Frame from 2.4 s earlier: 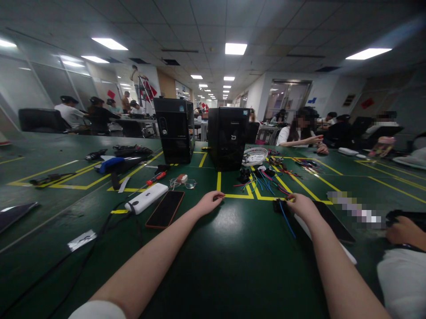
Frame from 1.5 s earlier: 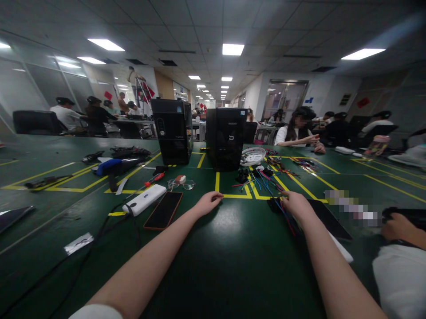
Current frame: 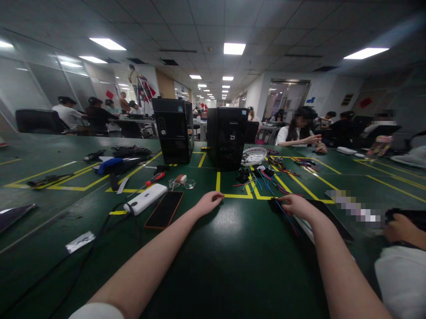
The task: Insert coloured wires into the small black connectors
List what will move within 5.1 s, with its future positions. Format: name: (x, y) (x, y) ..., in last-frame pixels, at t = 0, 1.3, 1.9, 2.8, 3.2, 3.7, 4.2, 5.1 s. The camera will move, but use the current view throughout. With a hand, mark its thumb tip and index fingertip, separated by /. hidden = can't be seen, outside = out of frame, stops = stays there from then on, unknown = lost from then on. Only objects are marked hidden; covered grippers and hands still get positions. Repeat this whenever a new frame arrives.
small black connector block: (275, 205) (237, 212) (237, 213) (220, 203) (217, 204) stops
bunch of short coloured wires: (288, 217) (252, 222) (247, 217) (235, 203) (243, 203) (245, 205) stops
left hand: (222, 199)/(225, 197) (236, 204)/(243, 202) (235, 207)/(241, 204) (217, 195)/(221, 197) (213, 192)/(218, 190) (215, 192)/(219, 189) (216, 194)/(219, 190) (213, 202)/(219, 192)
right hand: (284, 206)/(277, 201) (245, 213)/(236, 208) (245, 213)/(235, 209) (226, 205)/(223, 197) (222, 207)/(219, 199) (221, 206)/(218, 198) stops

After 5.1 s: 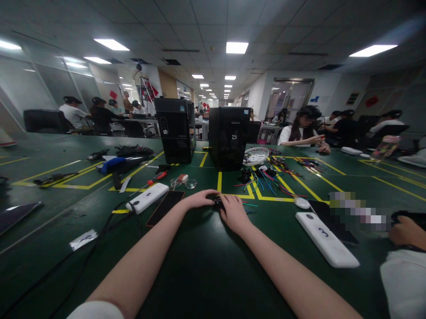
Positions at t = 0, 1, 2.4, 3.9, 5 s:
bunch of short coloured wires: (248, 207) (243, 206) (247, 207) (242, 207) (230, 211)
right hand: (222, 209)/(219, 196) (215, 212)/(213, 203) (224, 205)/(220, 198) (219, 210)/(218, 210) (228, 200)/(229, 202)

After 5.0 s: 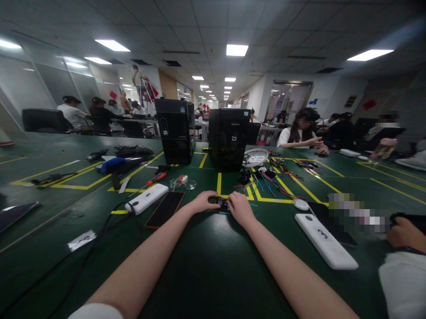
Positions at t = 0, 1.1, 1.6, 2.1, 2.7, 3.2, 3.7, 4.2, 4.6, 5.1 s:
small black connector block: (219, 203) (215, 200) (218, 205) (219, 205) (220, 205) (217, 202) (218, 199) (220, 201) (221, 200) (230, 208)
left hand: (220, 207)/(221, 197) (219, 205)/(218, 196) (225, 213)/(225, 203) (225, 213)/(224, 204) (226, 215)/(225, 205) (223, 207)/(223, 199) (220, 203)/(220, 196) (221, 203)/(220, 195) (222, 203)/(220, 196) (225, 210)/(227, 192)
right hand: (229, 201)/(229, 203) (222, 205)/(221, 205) (226, 204)/(223, 202) (227, 204)/(225, 203) (230, 200)/(228, 201) (225, 202)/(221, 202) (219, 214)/(217, 215) (231, 222)/(229, 218) (234, 219)/(230, 216) (231, 206)/(234, 196)

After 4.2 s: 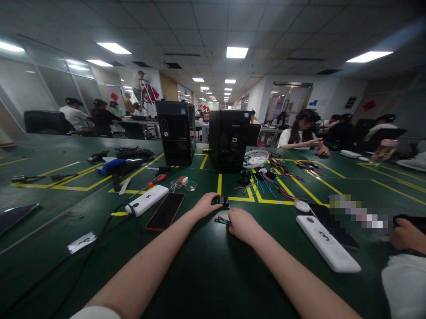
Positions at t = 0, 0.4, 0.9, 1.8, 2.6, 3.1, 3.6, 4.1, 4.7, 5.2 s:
small black connector block: (220, 202) (221, 202) (230, 209) (277, 209) stops
bunch of short coloured wires: (227, 221) (227, 220) (233, 207) (289, 198) (287, 196) (283, 198) (285, 203) (287, 217) (290, 220) (291, 219)
left hand: (222, 204)/(221, 197) (222, 204)/(221, 197) (226, 211)/(228, 193) (224, 208)/(226, 199) (223, 209)/(227, 203) stops
right hand: (232, 223)/(230, 219) (235, 221)/(231, 217) (231, 207)/(235, 197) (285, 198)/(290, 202) (286, 199)/(287, 201) (283, 203)/(280, 200) (284, 206)/(279, 201) (279, 199)/(276, 194) (276, 203)/(272, 199) (282, 199)/(278, 195)

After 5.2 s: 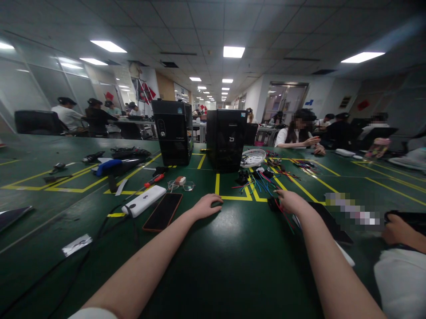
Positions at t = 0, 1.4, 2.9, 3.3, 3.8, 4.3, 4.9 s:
small black connector block: (274, 205) (253, 203) (214, 207) (214, 206) (217, 205) stops
bunch of short coloured wires: (288, 217) (266, 210) (241, 213) (242, 213) (244, 211) stops
left hand: (222, 208)/(224, 203) (222, 204)/(224, 200) (210, 194)/(215, 190) (211, 193)/(216, 190) (215, 195)/(218, 194) (216, 196)/(219, 194) (217, 198)/(220, 194)
right hand: (279, 197)/(274, 194) (255, 207)/(257, 203) (216, 215)/(214, 205) (219, 213)/(216, 205) (223, 211)/(219, 202) stops

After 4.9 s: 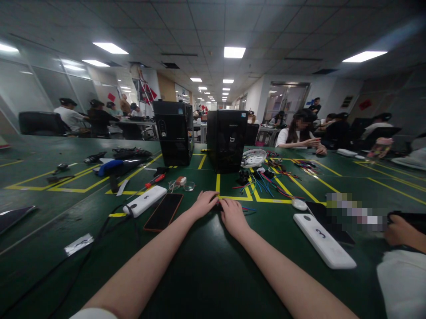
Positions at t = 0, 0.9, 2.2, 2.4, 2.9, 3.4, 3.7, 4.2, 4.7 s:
small black connector block: (218, 206) (218, 205) (215, 202) (215, 202) (215, 202) (215, 202) (216, 202) (217, 203) (213, 199)
left hand: (218, 198)/(220, 195) (216, 196)/(218, 191) (220, 208)/(221, 199) (220, 208)/(221, 199) (220, 208)/(221, 199) (220, 208)/(221, 199) (220, 209)/(221, 199) (220, 208)/(220, 198) (217, 204)/(219, 196)

